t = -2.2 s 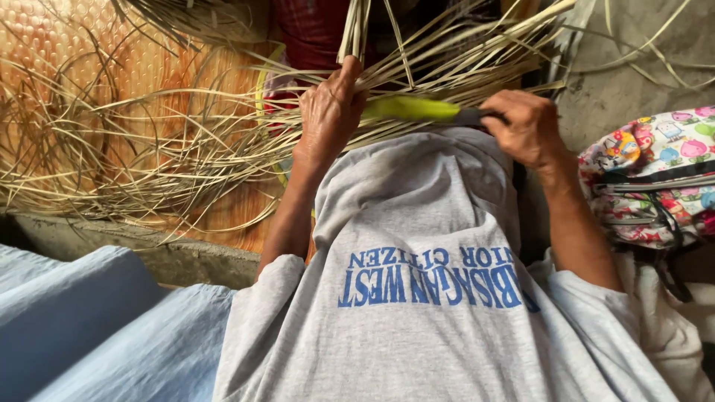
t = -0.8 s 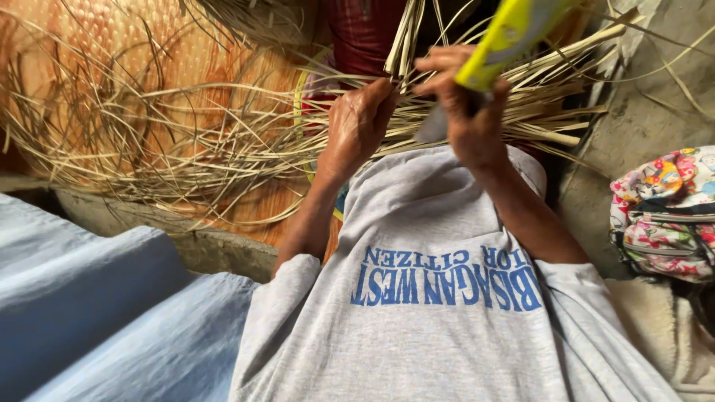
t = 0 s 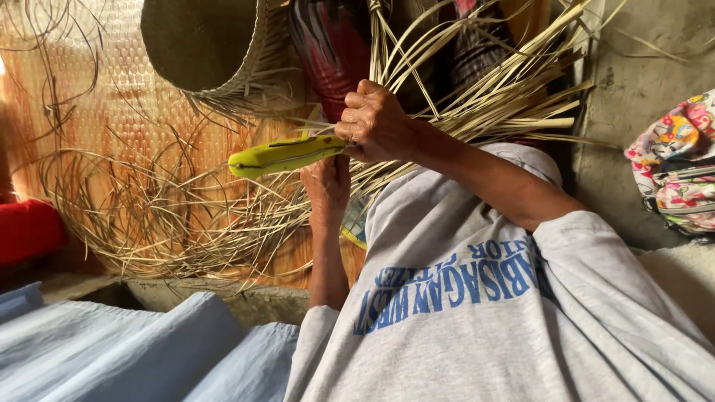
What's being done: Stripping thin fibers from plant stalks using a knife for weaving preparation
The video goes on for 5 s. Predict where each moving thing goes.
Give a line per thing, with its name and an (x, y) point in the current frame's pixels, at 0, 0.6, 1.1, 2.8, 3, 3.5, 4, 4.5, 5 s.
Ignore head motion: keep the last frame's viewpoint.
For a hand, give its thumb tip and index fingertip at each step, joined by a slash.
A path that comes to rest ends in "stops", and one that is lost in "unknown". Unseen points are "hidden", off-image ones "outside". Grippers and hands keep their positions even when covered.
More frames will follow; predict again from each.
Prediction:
knife with yellow-green handle: (333, 145) (397, 49) (475, 24) (480, 33) (466, 36) (371, 107) (363, 121) (489, 36) (425, 81)
bunch of long pale leaf strips: (385, 61) (363, 117) (402, 89) (378, 136) (383, 107) (385, 68) (406, 61) (401, 118) (434, 88)
left hand: (344, 150)/(343, 159) (328, 178)/(329, 188) (217, 226)/(251, 225) (263, 256)/(269, 258) (235, 201)/(228, 187) (384, 138)/(377, 114) (376, 149)/(371, 168) (311, 197)/(304, 218) (376, 141)/(373, 160)
right hand: (325, 145)/(352, 135) (379, 60)/(414, 66) (448, 25)/outside (452, 37)/outside (441, 42)/(479, 35) (368, 114)/(384, 120) (354, 130)/(384, 132) (461, 35)/(496, 35) (504, 25)/(525, 14)

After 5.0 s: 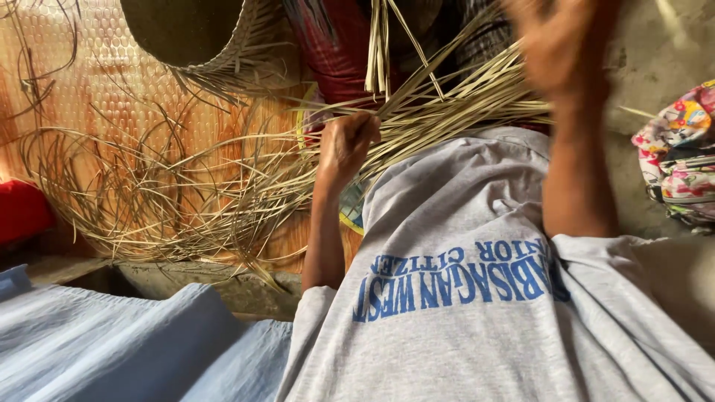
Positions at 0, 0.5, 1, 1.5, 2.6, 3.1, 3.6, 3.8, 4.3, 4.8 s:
knife with yellow-green handle: (427, 55) (359, 109) (429, 24) (473, 9) (398, 57) (458, 53) (514, 49) (508, 55) (409, 86) (418, 88)
bunch of long pale leaf strips: (436, 61) (411, 43) (390, 103) (378, 69) (383, 111) (350, 115) (289, 127) (134, 199) (298, 58) (404, 58)
left hand: (377, 123)/(374, 143) (365, 133)/(364, 140) (340, 182)/(342, 183) (238, 132)/(235, 135) (359, 149)/(366, 165) (165, 246)/(175, 263) outside/(36, 298) (30, 277)/(61, 245) (306, 118)/(317, 120) (398, 103)/(403, 114)
right hand: outside (352, 116)/(365, 119) (414, 31)/(441, 44) (447, 14)/(477, 14) (379, 67)/(410, 82) unknown

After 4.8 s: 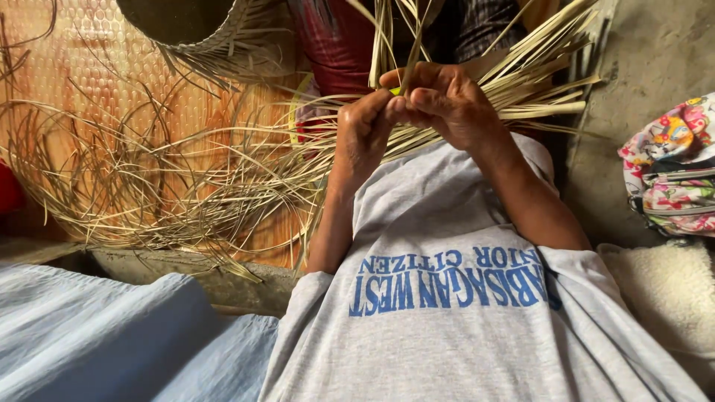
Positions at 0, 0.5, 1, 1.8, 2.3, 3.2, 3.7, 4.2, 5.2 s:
bunch of long pale leaf strips: (413, 56) (444, 58) (447, 48) (436, 41) (469, 50) (329, 51) (435, 59) (447, 56) (452, 65)
left hand: (404, 101)/(407, 113) (390, 107)/(387, 112) (352, 116)/(347, 119) (336, 118)/(330, 120) (301, 117)/(293, 116) (342, 54)/(345, 47) (402, 109)/(401, 112) (406, 119)/(402, 115) (371, 123)/(376, 118)
right hand: (416, 99)/(390, 78) (505, 5)/(516, 2) unknown

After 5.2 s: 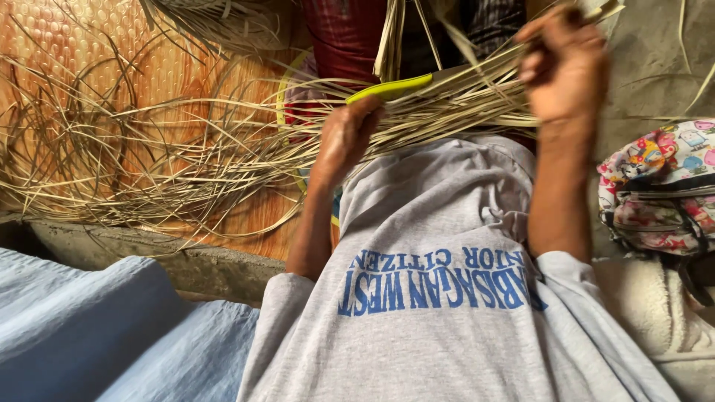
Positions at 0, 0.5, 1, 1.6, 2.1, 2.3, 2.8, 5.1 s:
knife with yellow-green handle: (432, 79) (432, 79) (434, 81) (480, 67) (408, 85) (436, 39) (364, 94) outside
bunch of long pale leaf strips: (475, 65) (460, 33) (394, 41) (363, 33) (393, 27) (372, 42) (408, 10) (376, 34)
left hand: (380, 112)/(387, 108) (356, 80)/(356, 83) (346, 81)/(346, 85) (330, 71)/(328, 85) (344, 98)/(330, 77) (336, 86)/(330, 96) (333, 105)/(329, 104) (283, 62)/(265, 14)
right hand: (555, 15)/(555, 19) (701, 44)/(681, 11) (446, 71)/(446, 70) (477, 87)/(484, 62) (383, 77)/(377, 82) (386, 80)/(376, 64) (326, 101)/(329, 76) outside/(455, 18)

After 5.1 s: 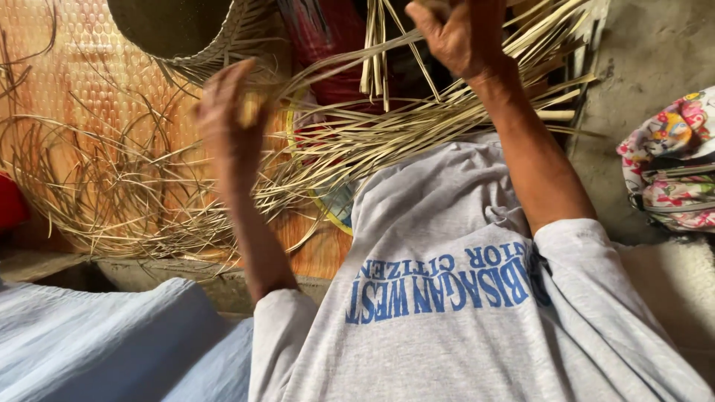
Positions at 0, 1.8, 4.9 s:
bunch of long pale leaf strips: (352, 58) (322, 68) (248, 220)
left hand: (274, 99)/(249, 62) (263, 107)/(236, 61) (152, 339)/(140, 319)

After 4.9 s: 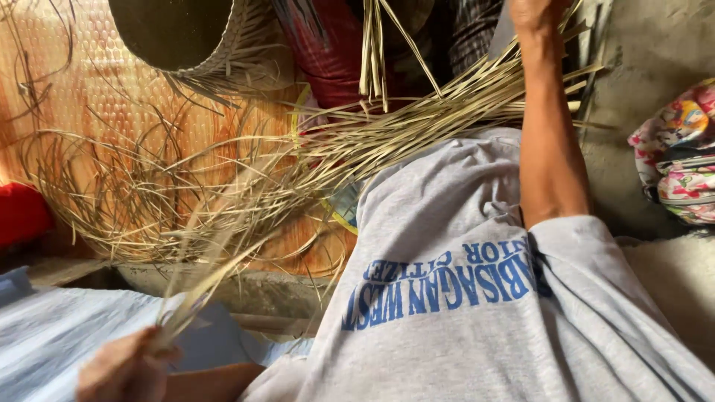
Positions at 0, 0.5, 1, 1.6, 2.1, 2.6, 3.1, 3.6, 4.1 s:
bunch of long pale leaf strips: (251, 229) (104, 97) (182, 66) (301, 206) (394, 150) (359, 115) (416, 111) (361, 85) (266, 181)
left hand: (165, 350)/(153, 331) (147, 198)/(162, 195) (201, 144)/(222, 141) (15, 188)/(20, 194) unknown

